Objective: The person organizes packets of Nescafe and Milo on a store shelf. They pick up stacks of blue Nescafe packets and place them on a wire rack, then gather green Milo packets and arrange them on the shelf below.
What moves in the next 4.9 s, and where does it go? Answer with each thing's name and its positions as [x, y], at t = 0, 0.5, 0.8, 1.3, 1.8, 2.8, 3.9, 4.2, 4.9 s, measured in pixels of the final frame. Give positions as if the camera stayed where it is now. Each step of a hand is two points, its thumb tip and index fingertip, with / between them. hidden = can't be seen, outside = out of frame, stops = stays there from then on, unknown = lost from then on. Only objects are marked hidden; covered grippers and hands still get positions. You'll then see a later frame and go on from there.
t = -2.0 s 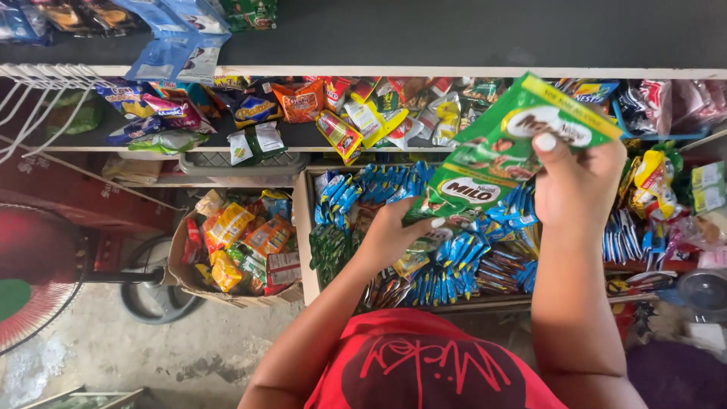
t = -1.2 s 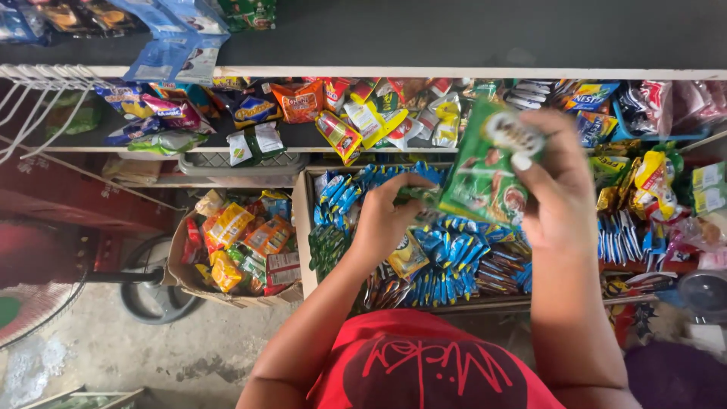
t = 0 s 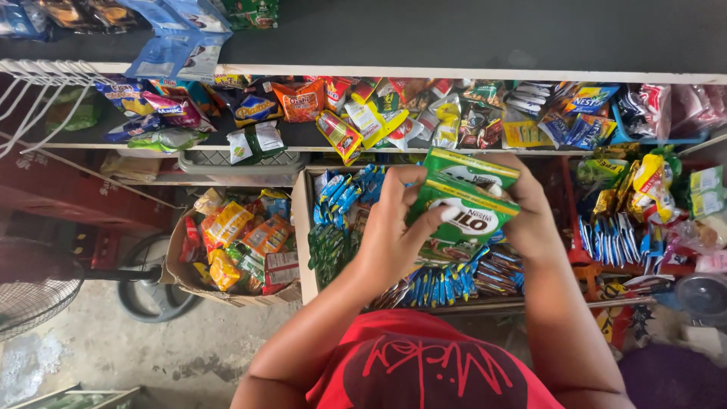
green Milo sachet strip: [466, 204] [454, 203] [484, 194] [517, 179] [494, 184] [501, 179] [452, 205] [463, 207] [466, 190]
left hand: [451, 215]/[427, 182] [435, 190]/[421, 168] [397, 177]/[404, 161] [448, 262]/[431, 236] [460, 245]/[473, 206] [452, 226]/[429, 188] [453, 220]/[426, 181] [440, 207]/[432, 181] [432, 204]/[424, 187]
right hand: [480, 193]/[479, 164] [469, 202]/[469, 168] [492, 200]/[499, 151] [537, 164]/[555, 124] [492, 187]/[495, 149] [518, 160]/[535, 122] [446, 221]/[445, 191] [449, 212]/[464, 174] [486, 178]/[517, 149]

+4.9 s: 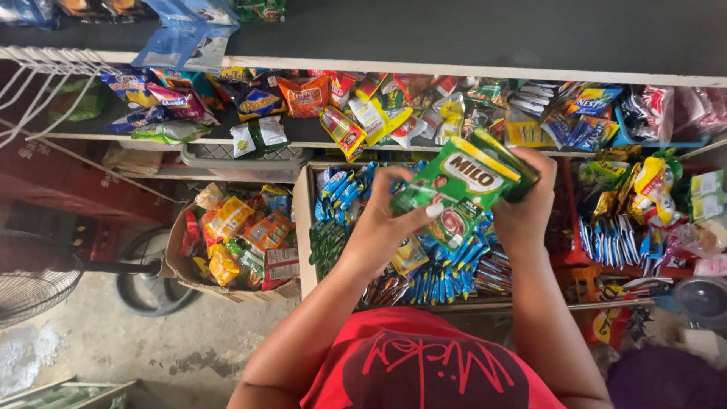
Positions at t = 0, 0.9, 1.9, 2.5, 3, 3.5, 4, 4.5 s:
green Milo sachet strip: [466, 191] [449, 163] [459, 192] [462, 192] [499, 184] [452, 186] [353, 134] [270, 19]
left hand: [431, 204]/[424, 187] [437, 165]/[437, 145] [402, 173]/[411, 144] [422, 184]/[438, 126] [407, 179]/[405, 152] [451, 217]/[417, 143] [354, 157]/[315, 115] [262, 52]/outside
right hand: [485, 180]/[517, 152] [435, 238]/[448, 182] [510, 191]/[508, 153] [484, 198]/[487, 173] [543, 192]/[552, 161] [468, 207]/[510, 169] [369, 133]/[374, 105] [276, 39]/[284, 6]

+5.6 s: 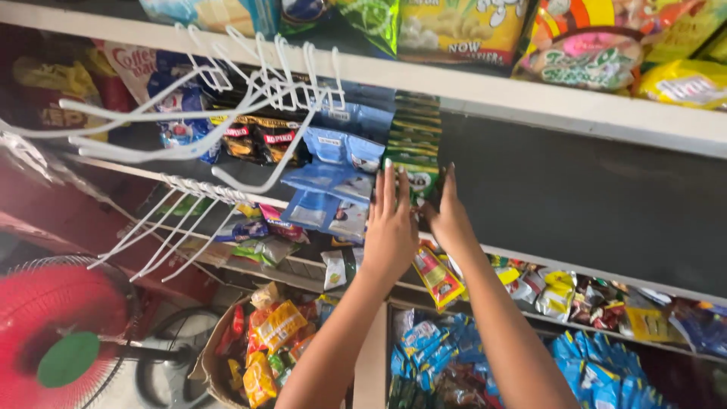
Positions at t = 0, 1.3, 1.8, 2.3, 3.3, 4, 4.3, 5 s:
green Milo sachet strip: [413, 180] hidden hidden hidden hidden hidden [518, 347] [518, 347]
green Milo sachet strip: hidden outside outside [422, 367] outside outside outside outside
left hand: [412, 215]/[400, 172] [436, 394]/[433, 369] [386, 380]/[376, 363] [402, 354]/[405, 334] [600, 374]/[592, 349] outside/[535, 388] outside outside
right hand: [423, 203]/[454, 164] outside outside outside outside outside outside outside

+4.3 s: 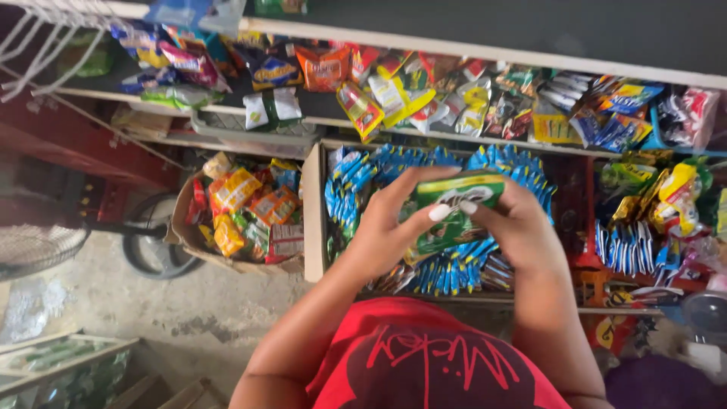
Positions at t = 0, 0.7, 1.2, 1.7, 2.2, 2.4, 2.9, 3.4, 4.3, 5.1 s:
green Milo sachet strip: [457, 212] [451, 189] [476, 165] [503, 195] [485, 203] [484, 205] [479, 208] [464, 213] [461, 209] [493, 171]
left hand: [446, 211]/[455, 170] [439, 182]/[427, 150] [452, 204]/[432, 155] [413, 161]/[416, 156] [445, 176]/[464, 157] [434, 183]/[464, 150] [435, 174]/[455, 159] [466, 178]/[459, 173] [463, 180]/[465, 173] [469, 195]/[443, 154]
right hand: [468, 207]/[463, 187] [459, 174]/[468, 165] [485, 156]/[500, 134] [577, 192]/[559, 179] [503, 192]/[514, 159] [499, 196]/[505, 177] [492, 203]/[504, 168] [473, 206]/[487, 183] [486, 188]/[495, 167] [507, 175]/[529, 142]

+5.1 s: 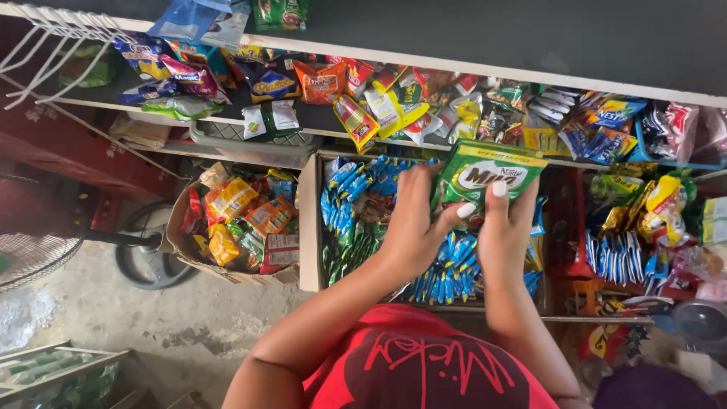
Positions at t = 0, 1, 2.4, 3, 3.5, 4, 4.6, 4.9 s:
green Milo sachet strip: [486, 184] [489, 218] [501, 191] [516, 200] [486, 211] [484, 217] [468, 225] [481, 200]
left hand: [463, 207]/[438, 168] [448, 180]/[470, 163] [493, 211]/[456, 151] [421, 181]/[426, 162] [437, 168]/[461, 151] [429, 173]/[466, 163] [477, 188]/[481, 178] [453, 209]/[462, 129]
right hand: [499, 188]/[519, 157] [503, 228]/[530, 172] [512, 200]/[571, 159] [583, 199]/[555, 158] [498, 227]/[508, 179] [487, 236]/[513, 192] [449, 243]/[496, 194] [487, 208]/[520, 167]

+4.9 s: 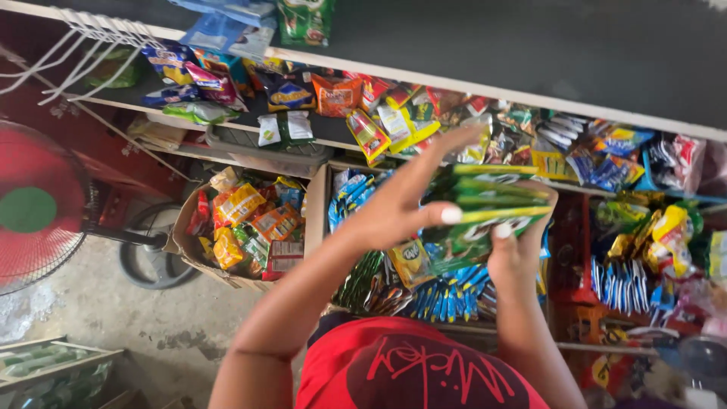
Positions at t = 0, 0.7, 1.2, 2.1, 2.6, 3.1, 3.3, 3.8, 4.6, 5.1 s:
green Milo sachet strip: [486, 214] [415, 86] [402, 9] outside hidden hidden hidden hidden hidden hidden
green Milo sachet strip: hidden hidden hidden hidden hidden hidden [362, 258] [358, 247] [392, 196] [467, 228]
left hand: [461, 218]/[474, 143] [404, 96]/[383, 52] [386, 45]/outside outside [371, 1]/outside [358, 227]/[354, 203] [358, 257]/[356, 235] [347, 247]/[341, 230] [355, 210]/[356, 195] [435, 245]/[416, 181]
right hand: [493, 221]/[525, 184] [414, 93]/[436, 47] [402, 48]/outside outside outside [444, 237]/[440, 229] [433, 259]/[432, 248] [383, 242]/[385, 243] [444, 209]/[453, 217] [495, 186]/[501, 194]

